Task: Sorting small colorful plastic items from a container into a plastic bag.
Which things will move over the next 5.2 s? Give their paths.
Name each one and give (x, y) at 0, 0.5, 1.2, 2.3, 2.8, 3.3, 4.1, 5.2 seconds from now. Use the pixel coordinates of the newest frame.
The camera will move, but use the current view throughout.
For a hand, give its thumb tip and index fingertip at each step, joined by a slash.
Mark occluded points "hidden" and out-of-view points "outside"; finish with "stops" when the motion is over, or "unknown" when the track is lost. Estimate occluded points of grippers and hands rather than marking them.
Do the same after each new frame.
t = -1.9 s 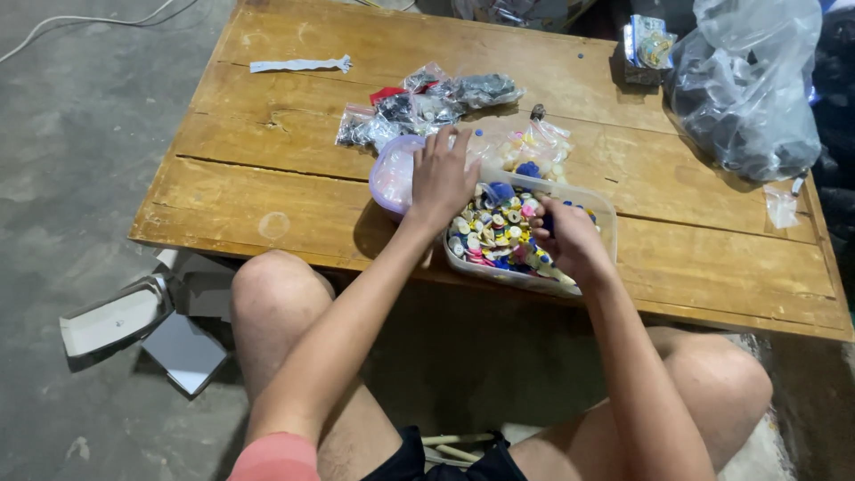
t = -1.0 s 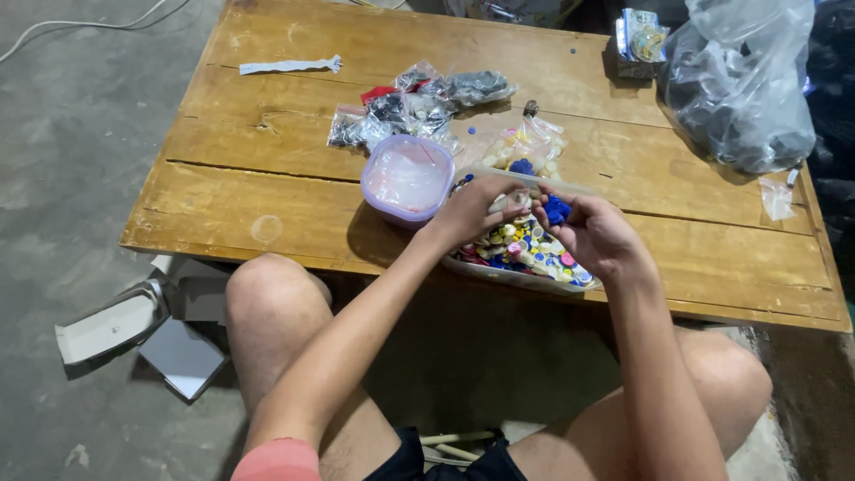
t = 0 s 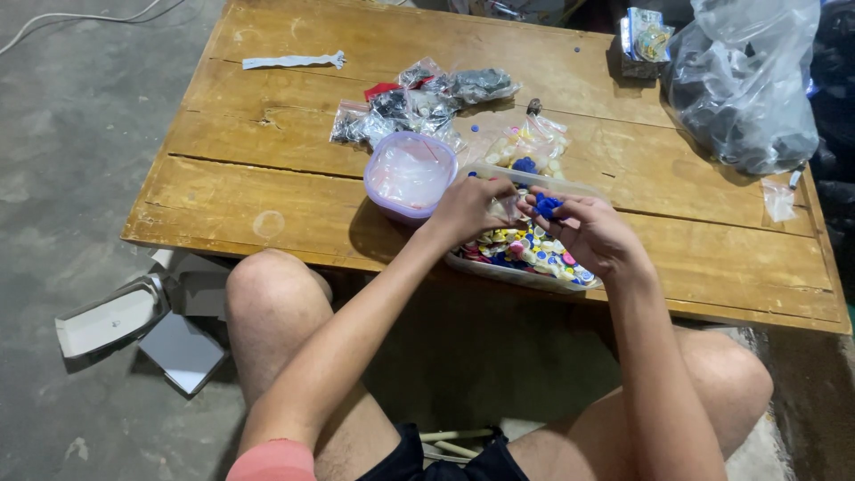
handful of blue buttons: (546, 206) (536, 213) (528, 215) stops
right hand: (551, 215)/(533, 192) (538, 218)/(523, 201) (535, 220)/(524, 207) (531, 224)/(516, 207) (531, 223)/(519, 208) (527, 215)/(517, 208) (540, 216)/(525, 205) (532, 220)/(522, 204)

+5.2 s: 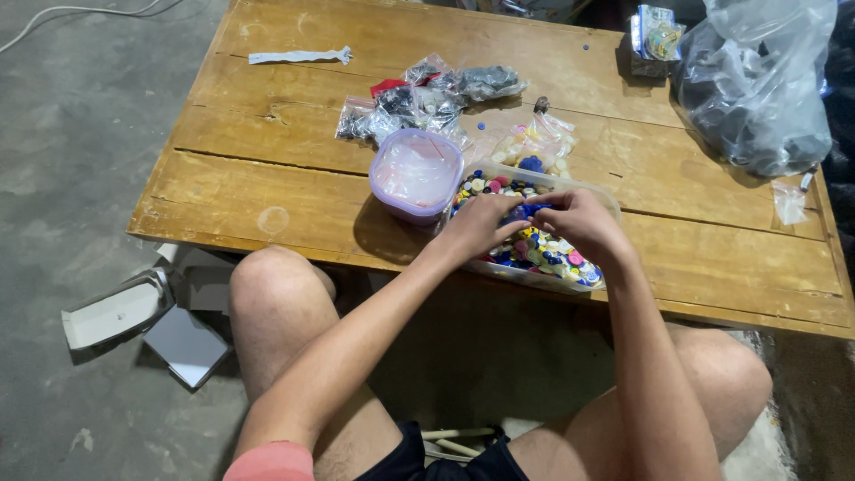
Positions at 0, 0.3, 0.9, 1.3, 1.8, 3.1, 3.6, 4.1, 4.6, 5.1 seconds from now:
small clear zip bag: (514, 215) (514, 213) (515, 210) (515, 210) (514, 209) (513, 209) (513, 210) (517, 196) (510, 189) (519, 169)
left hand: (525, 223)/(528, 201) (524, 226)/(518, 200) (529, 223)/(529, 201) (527, 221)/(529, 193) (526, 222)/(530, 193) (527, 221)/(529, 200) (520, 229)/(533, 192) (526, 215)/(533, 169) (511, 166)/(496, 132) (517, 161)/(525, 141)
right hand: (538, 220)/(527, 204) (540, 218)/(525, 200) (538, 209)/(530, 197) (534, 214)/(532, 196) (536, 219)/(525, 198) (540, 208)/(529, 192) (533, 206)/(533, 188) (532, 190)/(535, 171) (528, 193)/(540, 171) (516, 195)/(520, 178)

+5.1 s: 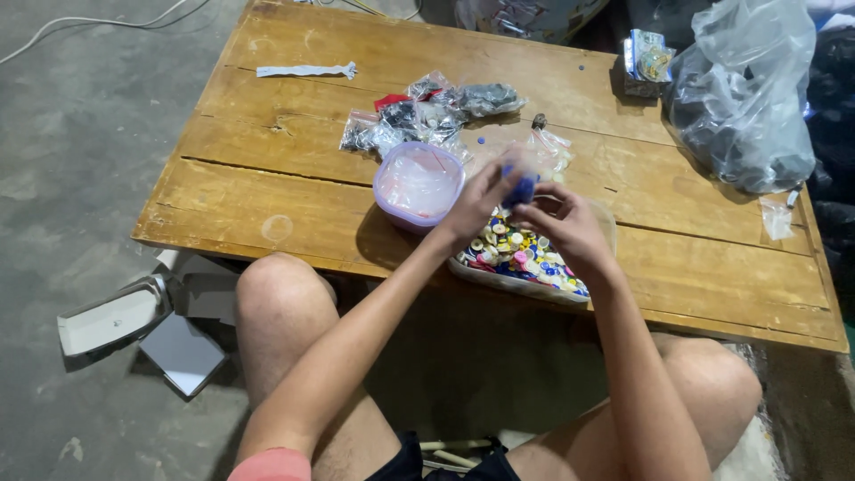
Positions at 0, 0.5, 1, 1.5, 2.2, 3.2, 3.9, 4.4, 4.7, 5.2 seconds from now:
small clear zip bag: (520, 183) (521, 179) (519, 182) (518, 185) (526, 194) (525, 197) (511, 199) (512, 199) (511, 201) (498, 190)
left hand: (518, 175)/(525, 156) (520, 187)/(526, 180) (523, 183)/(521, 189) (524, 189)/(521, 175) (530, 189)/(531, 187) (531, 190)/(532, 193) (509, 157)/(538, 187) (518, 162)/(542, 195) (522, 165)/(543, 201) (504, 163)/(516, 162)
right hand: (517, 208)/(521, 191) (523, 197)/(530, 188) (528, 200)/(532, 186) (530, 200)/(534, 186) (541, 184)/(542, 177) (544, 179)/(544, 178) (538, 184)/(535, 182) (541, 184)/(544, 178) (539, 186)/(541, 179) (511, 243)/(526, 214)

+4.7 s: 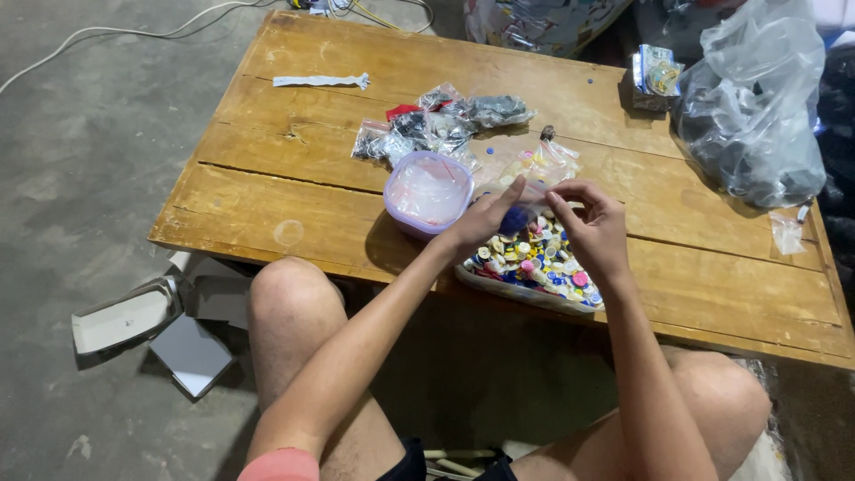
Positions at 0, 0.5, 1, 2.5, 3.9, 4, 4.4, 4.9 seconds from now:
small clear zip bag: (520, 210) (507, 199) (505, 195) (499, 198) (498, 196) stops
left hand: (531, 175)/(551, 210) (513, 172)/(525, 172) (504, 164)/(521, 180) (499, 164)/(515, 181) (495, 162)/(516, 178) (494, 163)/(514, 179) (478, 159)/(514, 174) (489, 168)/(508, 167)
right hand: (547, 196)/(549, 189) (519, 252)/(534, 223) (531, 235)/(531, 227) (537, 225)/(534, 214) (506, 247)/(498, 232) (497, 259)/(489, 242) (521, 245)/(522, 240) (517, 263)/(509, 250)

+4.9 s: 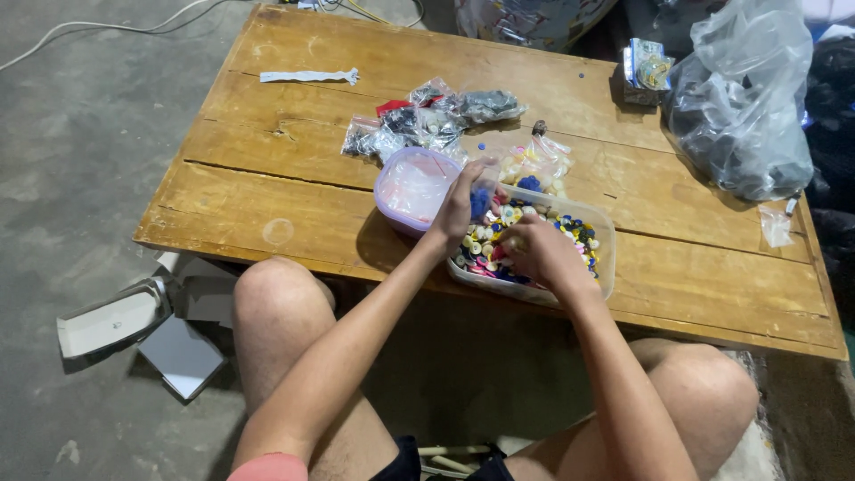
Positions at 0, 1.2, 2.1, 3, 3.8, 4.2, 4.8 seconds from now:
left hand: (479, 163)/(498, 162) (491, 165)/(493, 165) (495, 166)/(503, 172) (518, 184)/(517, 181) (487, 165)/(502, 171) (488, 167)/(500, 173) (494, 171)/(500, 177)
right hand: (509, 259)/(501, 246) (478, 260)/(474, 248) (502, 243)/(502, 239) (537, 198)/(538, 192) (525, 229)/(521, 222) (495, 255)/(488, 243) (492, 260)/(489, 254)

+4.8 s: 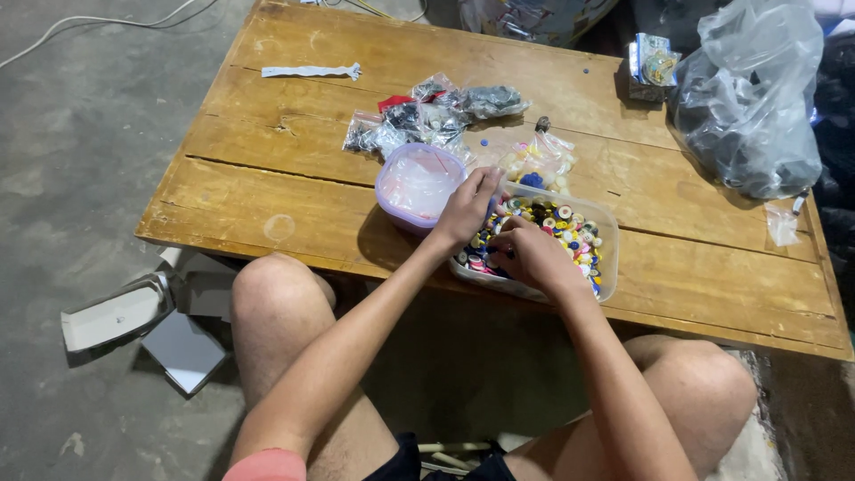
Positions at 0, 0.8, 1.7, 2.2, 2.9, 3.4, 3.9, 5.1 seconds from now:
small clear zip bag: (496, 198) (493, 197) (510, 201) (510, 208) (514, 202) (520, 201) (519, 220) (509, 235)
single blue button: hidden (500, 233) (534, 195) hidden hidden hidden hidden hidden
left hand: (497, 169)/(503, 176) (496, 166)/(505, 172) (529, 202)/(527, 187) (517, 184)/(520, 185) (518, 208)/(516, 185) (521, 212)/(519, 188) (518, 248)/(521, 218) (511, 252)/(501, 241)
right hand: (495, 259)/(492, 253) (497, 240)/(497, 233) (533, 199)/(528, 189) (530, 199)/(530, 195) (525, 206)/(529, 194) (539, 203)/(537, 191) (541, 224)/(532, 207) (529, 232)/(536, 222)

